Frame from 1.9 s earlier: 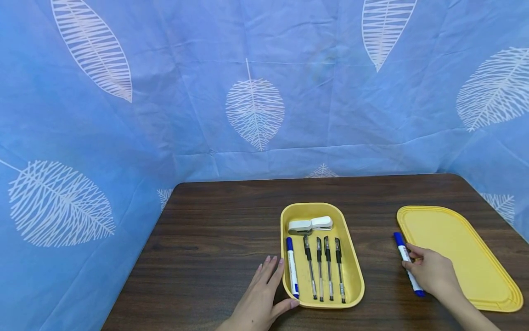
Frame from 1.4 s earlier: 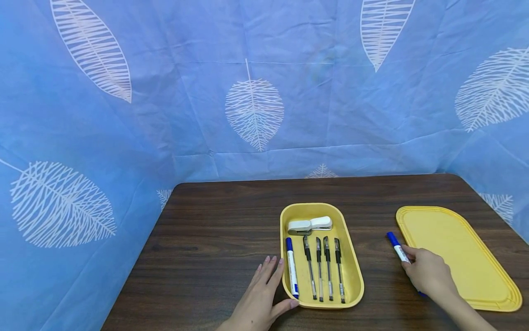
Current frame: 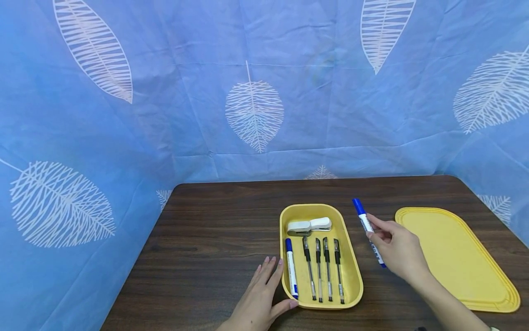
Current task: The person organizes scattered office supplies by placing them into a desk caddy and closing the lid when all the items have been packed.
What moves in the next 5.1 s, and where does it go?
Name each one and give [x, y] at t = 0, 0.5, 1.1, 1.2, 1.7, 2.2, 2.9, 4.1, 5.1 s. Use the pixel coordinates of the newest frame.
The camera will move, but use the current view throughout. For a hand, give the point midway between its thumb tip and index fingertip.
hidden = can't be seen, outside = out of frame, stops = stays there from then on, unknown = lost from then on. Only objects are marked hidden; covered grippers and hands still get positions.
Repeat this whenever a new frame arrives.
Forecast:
white marker with blue cap: [369, 233] [348, 233] [329, 239] [326, 241] [315, 249] [308, 257] [303, 265] [299, 270] [299, 270]
right hand: [374, 225] [353, 223] [334, 231] [331, 233] [318, 240] [311, 249] [307, 256] [305, 259] [317, 237]

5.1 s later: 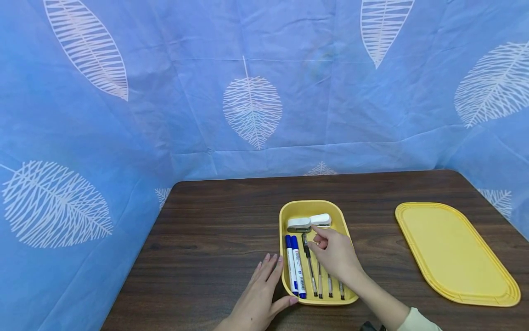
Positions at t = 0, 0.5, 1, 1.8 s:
right hand: [316, 234] [332, 223] [361, 212] [428, 212]

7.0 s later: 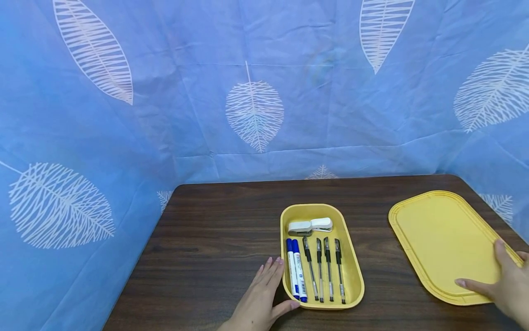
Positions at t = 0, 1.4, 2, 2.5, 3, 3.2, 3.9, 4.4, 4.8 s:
yellow plastic lid: hidden [419, 240] [412, 230] [406, 226] [400, 227] [396, 228] [360, 225] [340, 228] [339, 232]

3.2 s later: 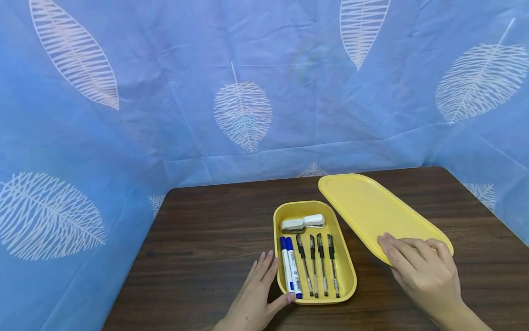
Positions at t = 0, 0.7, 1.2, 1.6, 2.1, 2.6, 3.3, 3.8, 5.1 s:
yellow plastic lid: [383, 220] [348, 219] [329, 223] [329, 227] [320, 227] [313, 236] [311, 247] stops
left hand: [293, 276] [297, 243] [302, 223] [300, 227] [291, 228] [281, 234] [282, 244] [284, 246] [284, 249]
right hand: [392, 243] [351, 241] [333, 250] [325, 255] [319, 268] [351, 235] [350, 247] [350, 250] [350, 252]

